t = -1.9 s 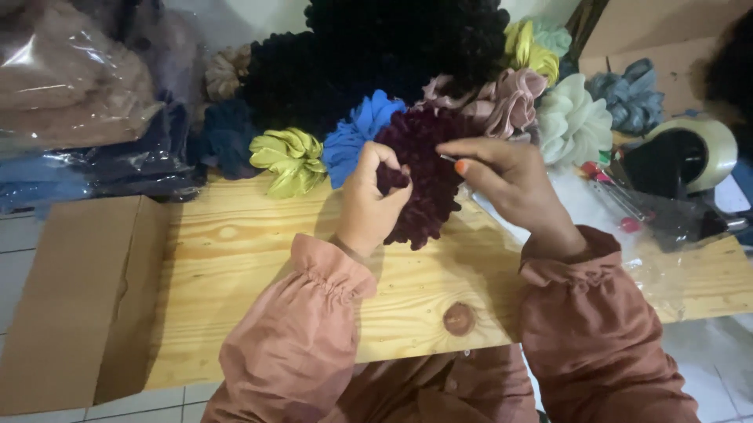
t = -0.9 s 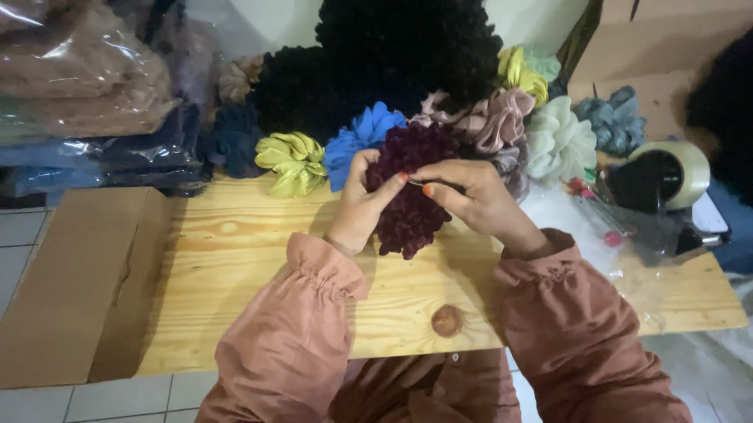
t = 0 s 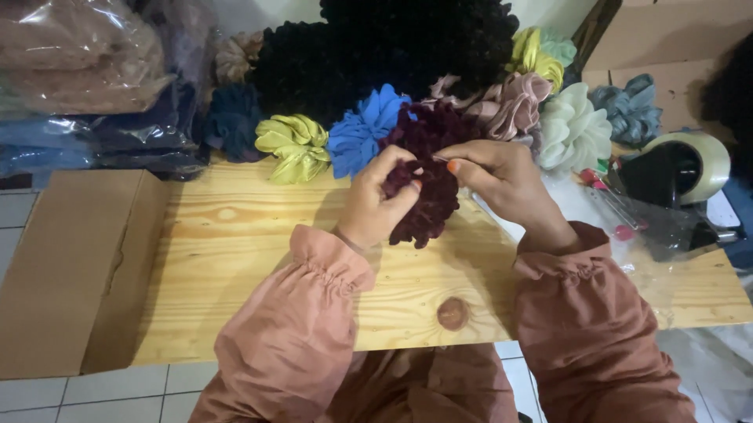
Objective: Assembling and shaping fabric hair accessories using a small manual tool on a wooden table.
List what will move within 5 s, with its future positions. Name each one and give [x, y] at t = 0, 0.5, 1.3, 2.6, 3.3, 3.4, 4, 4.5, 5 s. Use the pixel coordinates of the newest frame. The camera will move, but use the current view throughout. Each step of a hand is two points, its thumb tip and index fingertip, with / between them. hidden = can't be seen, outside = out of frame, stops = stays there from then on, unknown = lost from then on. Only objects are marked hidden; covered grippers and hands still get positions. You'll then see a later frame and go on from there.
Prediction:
small metal thread snips: [446, 161] [441, 164] [449, 162] [454, 154] [446, 166] [444, 169] [448, 164] [446, 162] [436, 186]
left hand: [419, 179]/[419, 165] [422, 176]/[408, 174] [409, 170]/[399, 166] [414, 185]/[422, 176] [416, 174]/[400, 179] [412, 174]/[400, 177] [403, 167]/[393, 158] [401, 161]/[379, 124] [418, 164]/[396, 134]
right hand: [448, 161]/[437, 152] [444, 165]/[432, 160] [452, 162]/[438, 152] [459, 157]/[441, 148] [452, 168]/[433, 158] [450, 170]/[433, 162] [454, 166]/[439, 160] [454, 164]/[437, 149] [444, 186]/[427, 170]

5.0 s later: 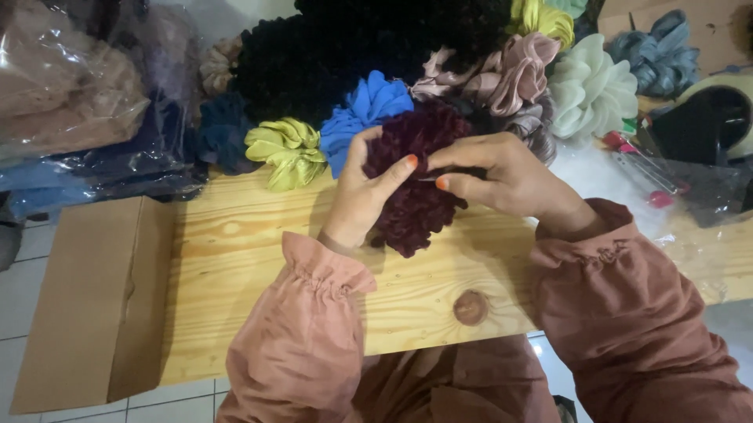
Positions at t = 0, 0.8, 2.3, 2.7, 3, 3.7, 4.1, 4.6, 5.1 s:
small metal thread snips: [434, 180] [433, 196] [439, 151] [423, 154] [424, 149] [418, 160] [425, 158] [427, 169] [442, 144]
left hand: [414, 158]/[388, 128] [404, 156]/[378, 119] [403, 166]/[381, 120] [408, 169]/[389, 129] [409, 167]/[386, 135] [396, 147]/[385, 144] [373, 141]/[381, 139] [371, 137]/[385, 127] [412, 165]/[391, 132]
right hand: [443, 179]/[421, 165] [437, 195]/[413, 177] [438, 153]/[416, 150] [433, 156]/[416, 158] [430, 150]/[423, 166] [422, 161]/[408, 161] [431, 159]/[417, 158] [437, 168]/[410, 153] [451, 145]/[426, 140]

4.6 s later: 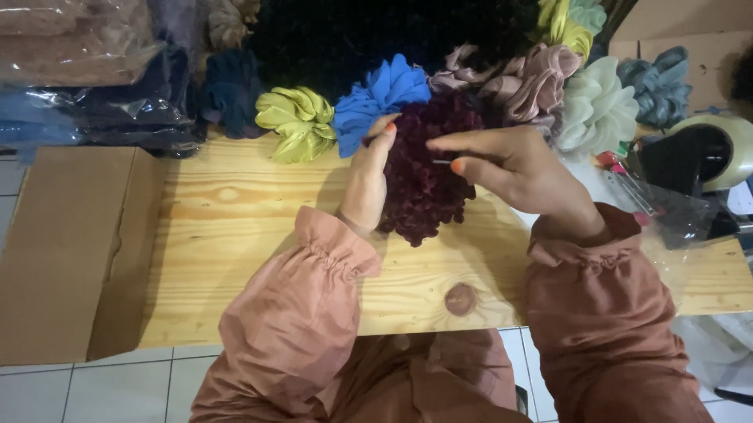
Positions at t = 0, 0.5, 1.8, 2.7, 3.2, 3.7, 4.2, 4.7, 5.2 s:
burgundy ruffled scrunchie: [428, 167] [429, 168] [438, 161] stops
small metal thread snips: [449, 162] [468, 140] [464, 152] [466, 160] [470, 143] [470, 144] [496, 130] [466, 172] [487, 140]
left hand: [391, 122]/[404, 113] [429, 156]/[414, 120] [391, 131]/[413, 129] [427, 173]/[423, 132] [425, 169]/[435, 163] [420, 169]/[427, 161] [429, 155]/[406, 160] [424, 156]/[431, 120] [419, 160]/[439, 150]
right hand: [460, 164]/[435, 144] [477, 143]/[453, 134] [470, 151]/[446, 141] [474, 159]/[454, 147] [476, 146]/[464, 156] [479, 147]/[460, 140] [499, 139]/[477, 132] [476, 167]/[454, 160] [493, 143]/[469, 136]

